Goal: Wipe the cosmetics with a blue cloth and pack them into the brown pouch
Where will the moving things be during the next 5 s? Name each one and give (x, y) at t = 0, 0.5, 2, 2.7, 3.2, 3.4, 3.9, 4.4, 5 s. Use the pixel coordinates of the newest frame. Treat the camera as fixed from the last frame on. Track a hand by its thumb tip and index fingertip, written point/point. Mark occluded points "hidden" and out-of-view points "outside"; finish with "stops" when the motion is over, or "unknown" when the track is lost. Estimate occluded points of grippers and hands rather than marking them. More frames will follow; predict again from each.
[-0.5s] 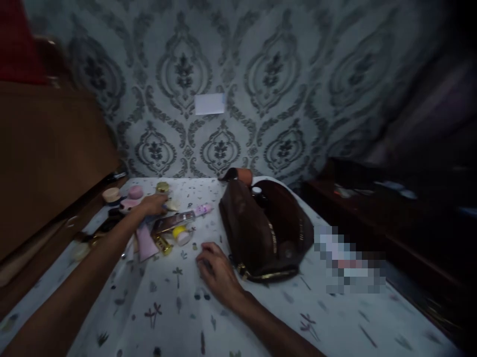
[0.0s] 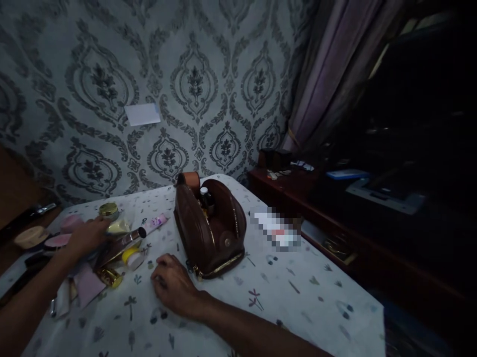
blue cloth: hidden hidden (87, 334) (26, 328) (16, 325) outside outside (61, 351) outside
pale yellow tube with white cap: (118, 227) hidden (124, 285) (112, 291) (115, 290) (115, 288) (117, 289) (128, 284) (118, 284)
gold square compact with black centre: hidden hidden hidden hidden hidden hidden (8, 290) (98, 312) (127, 326)
right hand: (155, 283)/(148, 282) (157, 280)/(149, 281) (148, 285)/(141, 288) (144, 293)/(133, 288) (146, 290)/(135, 287) (147, 290)/(135, 286) (147, 289)/(135, 288) (143, 306)/(134, 302) (147, 311)/(126, 299)

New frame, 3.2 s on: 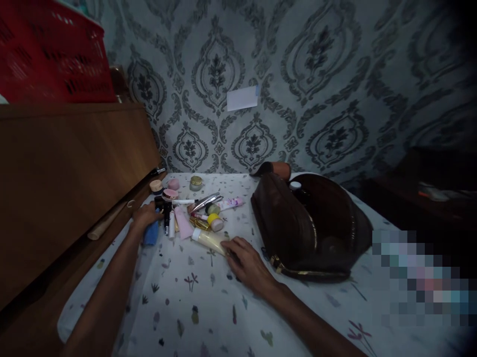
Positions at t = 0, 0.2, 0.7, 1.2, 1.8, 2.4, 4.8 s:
blue cloth: (151, 233) (146, 230) (144, 241) (181, 260) (181, 274) (198, 267) (168, 197)
gold square compact with black centre: hidden hidden (155, 211) (198, 250) (215, 271) (217, 276) (216, 263)
left hand: (162, 215)/(156, 208) (161, 213)/(155, 209) (165, 211)/(157, 208) (194, 260)/(194, 240) (206, 284)/(215, 260) (188, 277)/(197, 262) (174, 193)/(168, 195)
right hand: (228, 254)/(219, 248) (229, 254)/(220, 247) (229, 254)/(220, 248) (225, 265)/(219, 258) (230, 270)/(216, 252) (217, 297)/(211, 260) (217, 288)/(215, 251)

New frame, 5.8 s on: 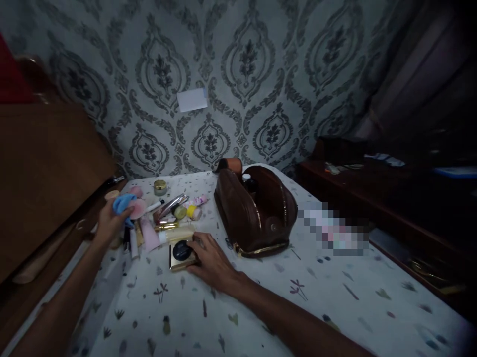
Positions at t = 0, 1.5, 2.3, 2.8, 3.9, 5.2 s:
blue cloth: hidden (173, 250) (183, 251) (183, 251) (170, 254) (175, 254)
right hand: (189, 270)/(185, 245) (191, 251)/(192, 240) (191, 250)/(196, 239) (196, 240)/(194, 233) (192, 244)/(187, 243) (187, 257)/(188, 249)

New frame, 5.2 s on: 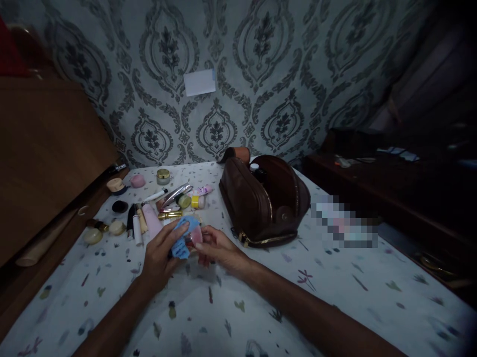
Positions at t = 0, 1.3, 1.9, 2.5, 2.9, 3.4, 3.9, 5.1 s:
blue cloth: (183, 241) (201, 253) (193, 250) (195, 248) (192, 242) (242, 215) hidden (261, 207)
round clear compact with pink lid: (196, 236) (208, 237) (211, 222) (205, 235) (210, 231) (266, 186) (279, 172) (268, 181)
left hand: (183, 246)/(189, 225) (195, 261)/(208, 240) (197, 247)/(199, 240) (199, 249)/(204, 245) (188, 225)/(192, 220) (252, 189)/(246, 178) (264, 211)/(282, 206) (250, 224)/(274, 217)
right hand: (196, 244)/(195, 237) (209, 225)/(196, 232) (209, 231)/(208, 209) (197, 255)/(197, 217) (202, 251)/(203, 216) (278, 194)/(267, 166) (281, 177)/(282, 163) (263, 185)/(263, 188)

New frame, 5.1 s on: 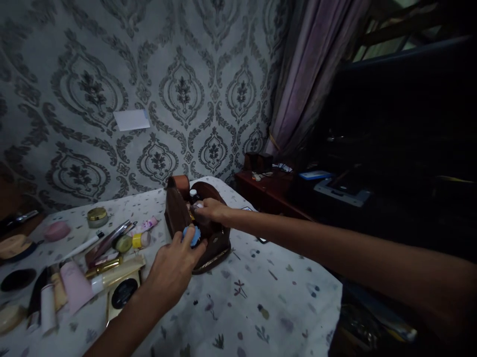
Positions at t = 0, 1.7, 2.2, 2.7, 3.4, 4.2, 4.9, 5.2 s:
blue cloth: (192, 235) (191, 236) (191, 237) (192, 237) (193, 238) (98, 304) (125, 312) (115, 315)
round clear compact with pink lid: (198, 207) hidden hidden hidden (204, 216) stops
left hand: (183, 255)/(204, 240) (182, 256)/(203, 242) (182, 257)/(203, 242) (182, 257)/(203, 244) (179, 256)/(202, 241) (90, 277)/(93, 263) (113, 302)/(127, 283) (107, 293)/(120, 278)

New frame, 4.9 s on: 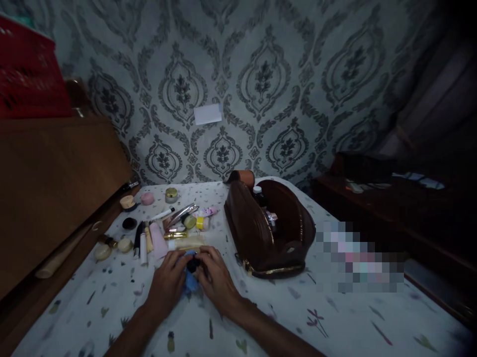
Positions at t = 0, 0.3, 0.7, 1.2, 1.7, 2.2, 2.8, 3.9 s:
blue cloth: (191, 279) (185, 278) (196, 250) (199, 242) (204, 274) (210, 267) (202, 265) (202, 267)
small jar with yellow lid: (203, 223) (203, 223) (205, 223) (207, 223) (214, 243) (212, 246) stops
left hand: (183, 266)/(193, 256) (181, 257)/(189, 249) (203, 227)/(208, 215) (205, 226)/(209, 218) (216, 245)/(217, 235) (218, 249)/(216, 244) (206, 231)/(203, 244) (204, 233)/(204, 245)
right hand: (201, 267)/(192, 258) (205, 267)/(197, 259) (205, 268)/(199, 261) (212, 261)/(208, 250) (212, 258)/(217, 231) (213, 259)/(211, 247) (208, 261)/(206, 239) (206, 251)/(205, 242)

